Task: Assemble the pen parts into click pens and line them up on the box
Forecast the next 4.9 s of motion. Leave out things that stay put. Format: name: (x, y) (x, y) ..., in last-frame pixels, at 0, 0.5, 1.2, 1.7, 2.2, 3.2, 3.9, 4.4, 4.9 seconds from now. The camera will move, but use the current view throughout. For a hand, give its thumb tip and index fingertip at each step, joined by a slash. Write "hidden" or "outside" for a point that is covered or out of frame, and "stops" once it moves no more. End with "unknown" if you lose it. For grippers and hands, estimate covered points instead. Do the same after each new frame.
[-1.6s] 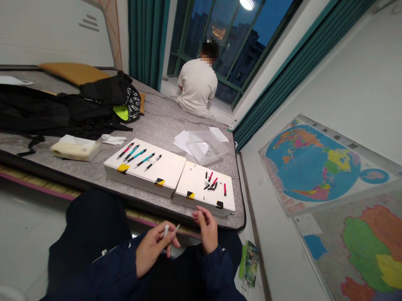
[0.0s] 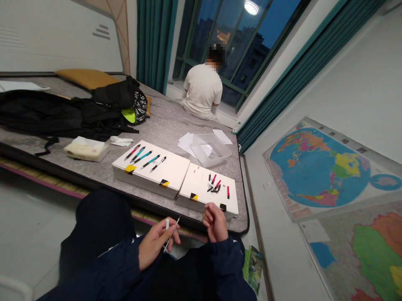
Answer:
white pen barrel: (167, 225) (172, 231) (182, 237) (205, 181) (209, 183) (204, 181) hidden hidden hidden
thin white ink refill: (171, 235) (176, 245) (190, 238) (217, 235) (225, 237) (218, 231) (220, 229) (227, 221) hidden
left hand: (177, 225)/(178, 230) (182, 234)/(182, 239) (192, 240)/(192, 248) (212, 184)/(210, 186) (218, 183)/(217, 183) (209, 185)/(207, 182) (218, 184)/(217, 181) (217, 178)/(216, 175) (212, 195)/(212, 191)
right hand: (210, 204)/(207, 208) (183, 228)/(182, 233) (199, 227)/(192, 232) (231, 227)/(223, 227) (240, 229)/(230, 230) (234, 222)/(225, 224) (235, 220)/(226, 222) (239, 211)/(229, 212) (225, 190)/(225, 192)

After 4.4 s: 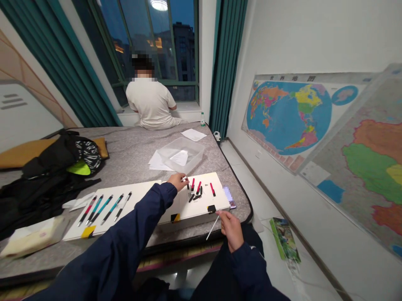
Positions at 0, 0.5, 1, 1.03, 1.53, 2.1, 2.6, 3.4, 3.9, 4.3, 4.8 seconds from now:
white pen barrel: hidden hidden hidden hidden (179, 196) (168, 199) (155, 206) (170, 209) (177, 226) (180, 237) (167, 243)
left hand: (190, 184)/(189, 181) (194, 204)/(194, 199) (195, 203)/(195, 198) (195, 202)/(195, 198) (189, 199)/(190, 198) (172, 197)/(177, 200) (161, 203)/(170, 202) (174, 208)/(183, 207) (181, 226)/(191, 227) (184, 238)/(189, 246) (171, 244)/(177, 243)
right hand: (219, 210)/(214, 214) (206, 190)/(208, 192) (204, 185)/(206, 187) (204, 185)/(206, 187) (185, 200)/(184, 196) (172, 191)/(172, 192) (161, 202)/(159, 202) (172, 208)/(171, 205) (177, 227)/(175, 226) (181, 234)/(178, 234) (171, 240)/(170, 241)

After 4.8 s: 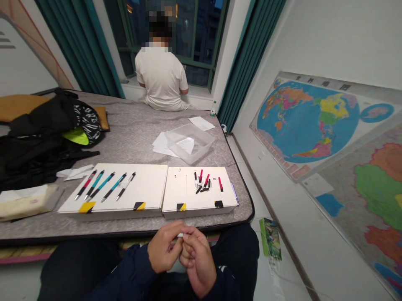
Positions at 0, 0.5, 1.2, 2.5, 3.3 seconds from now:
white pen barrel: (180, 237) (154, 237) (151, 238) (160, 255) (154, 230)
left hand: (184, 238)/(190, 238) (163, 229)/(160, 247) (161, 229)/(160, 245) (171, 248)/(182, 245) (163, 231)/(172, 230)
right hand: (186, 234)/(183, 235) (195, 169)/(196, 169) (191, 166)/(193, 167) (166, 256)/(164, 254) (205, 233)/(205, 233)

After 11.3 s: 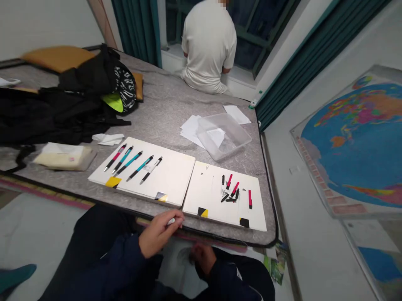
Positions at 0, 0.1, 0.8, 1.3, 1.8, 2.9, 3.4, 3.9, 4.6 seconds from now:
white pen barrel: (171, 222) (173, 229) outside outside outside outside outside outside outside
left hand: (180, 219)/(183, 223) (183, 229)/(185, 234) outside outside outside outside outside outside outside
right hand: (191, 238)/(194, 245) (193, 239)/(193, 242) outside outside outside unknown

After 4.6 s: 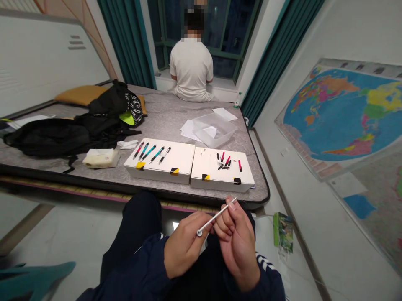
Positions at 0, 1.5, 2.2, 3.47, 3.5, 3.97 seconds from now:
white pen barrel: (200, 232) (196, 217) (195, 216) (185, 204) stops
thin white ink refill: (217, 215) (203, 210) (201, 208) (189, 199) stops
left hand: (210, 226)/(216, 235) (199, 214)/(201, 221) (198, 213)/(203, 208) (186, 202)/(191, 207) stops
right hand: (230, 203)/(230, 211) (224, 215)/(222, 198) (220, 214)/(223, 203) (237, 162)/(239, 164) (236, 162)/(238, 163) (229, 160)/(233, 160)

